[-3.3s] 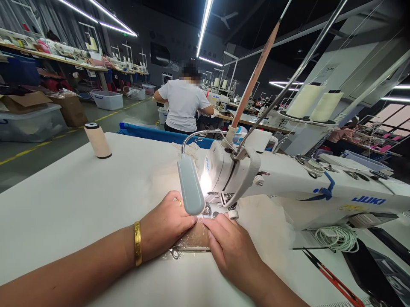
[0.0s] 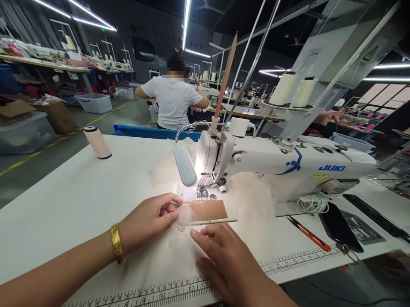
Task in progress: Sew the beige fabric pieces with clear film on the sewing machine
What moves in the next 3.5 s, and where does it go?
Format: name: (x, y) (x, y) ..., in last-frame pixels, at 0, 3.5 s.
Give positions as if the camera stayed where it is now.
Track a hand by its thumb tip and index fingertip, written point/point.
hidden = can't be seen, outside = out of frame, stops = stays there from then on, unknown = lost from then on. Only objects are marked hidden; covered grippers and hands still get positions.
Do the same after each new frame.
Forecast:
sheer beige fabric piece: (184, 218) (188, 230)
left hand: (181, 212)/(182, 208) (191, 229)/(180, 232)

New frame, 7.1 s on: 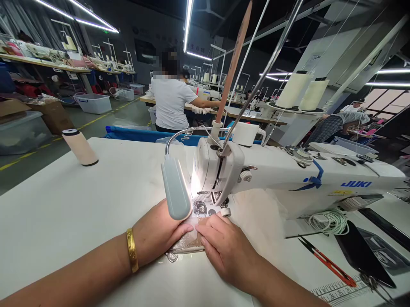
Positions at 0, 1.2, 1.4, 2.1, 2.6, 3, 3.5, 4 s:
left hand: (191, 222)/(191, 217) (188, 225)/(191, 237) (188, 224)/(190, 236) (187, 225)/(189, 236) (192, 223)/(193, 227) (195, 225)/(195, 233) stops
right hand: (208, 236)/(195, 237) (205, 233)/(194, 231) (206, 233)/(194, 230) (209, 232)/(194, 228) (210, 238)/(194, 237) (211, 239)/(194, 238) (209, 235)/(195, 233) (209, 234)/(194, 230)

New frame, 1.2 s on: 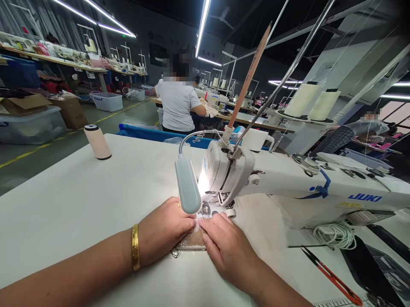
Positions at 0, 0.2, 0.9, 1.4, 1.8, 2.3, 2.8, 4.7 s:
left hand: (192, 223)/(195, 234) (192, 222)/(194, 234) (191, 223)/(193, 234) (196, 221)/(197, 225) (199, 223)/(198, 231) (193, 222)/(199, 233) (192, 219)/(197, 230) (162, 282)/(162, 299)
right hand: (208, 232)/(197, 230) (209, 233)/(197, 228) (212, 232)/(197, 227) (212, 238)/(196, 236) (213, 239)/(197, 237) (212, 235)/(198, 231) (212, 233)/(197, 228) (251, 231)/(240, 225)

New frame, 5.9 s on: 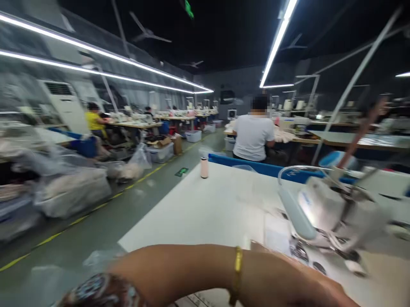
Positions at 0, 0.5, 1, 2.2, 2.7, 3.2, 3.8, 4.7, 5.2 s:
sheer beige fabric piece: hidden hidden (288, 277) (293, 263) (294, 265) (293, 263) (292, 262) (291, 259) (288, 255)

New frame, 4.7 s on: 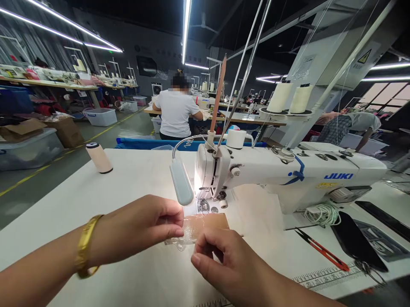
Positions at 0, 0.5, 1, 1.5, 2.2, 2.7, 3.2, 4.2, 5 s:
sheer beige fabric piece: (190, 233) (197, 224) (198, 225) (199, 224) (198, 224) (198, 224) (198, 222) (200, 219) (195, 214)
right hand: (195, 258)/(201, 265) (212, 231)/(209, 236) (216, 233)/(205, 239) (212, 231)/(200, 230) (211, 231)/(199, 229) (211, 231)/(200, 231) (209, 230)/(200, 227) (213, 224)/(202, 224) (220, 211)/(222, 219)

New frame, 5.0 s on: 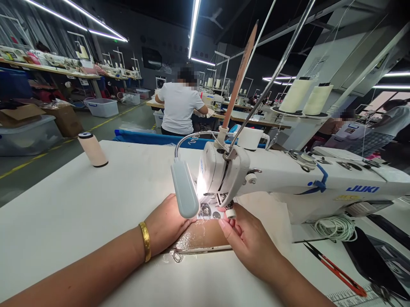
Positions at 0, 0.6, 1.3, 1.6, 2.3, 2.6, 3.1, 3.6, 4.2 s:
sheer beige fabric piece: hidden (268, 240) (241, 232) (204, 235) (200, 238) (201, 239) (203, 241) (197, 240) (198, 237)
left hand: (197, 210)/(199, 215) (202, 237)/(215, 239) (203, 273)/(214, 270) (165, 273)/(169, 283) (186, 250)/(178, 265) outside (202, 238)/(189, 244) unknown
right hand: (225, 219)/(227, 228) (278, 288)/(262, 270) (280, 253)/(269, 240) (285, 255)/(273, 241) (228, 288)/(219, 298) outside/(217, 281) (198, 246)/(205, 250) (204, 233)/(211, 247) (206, 231)/(208, 249)

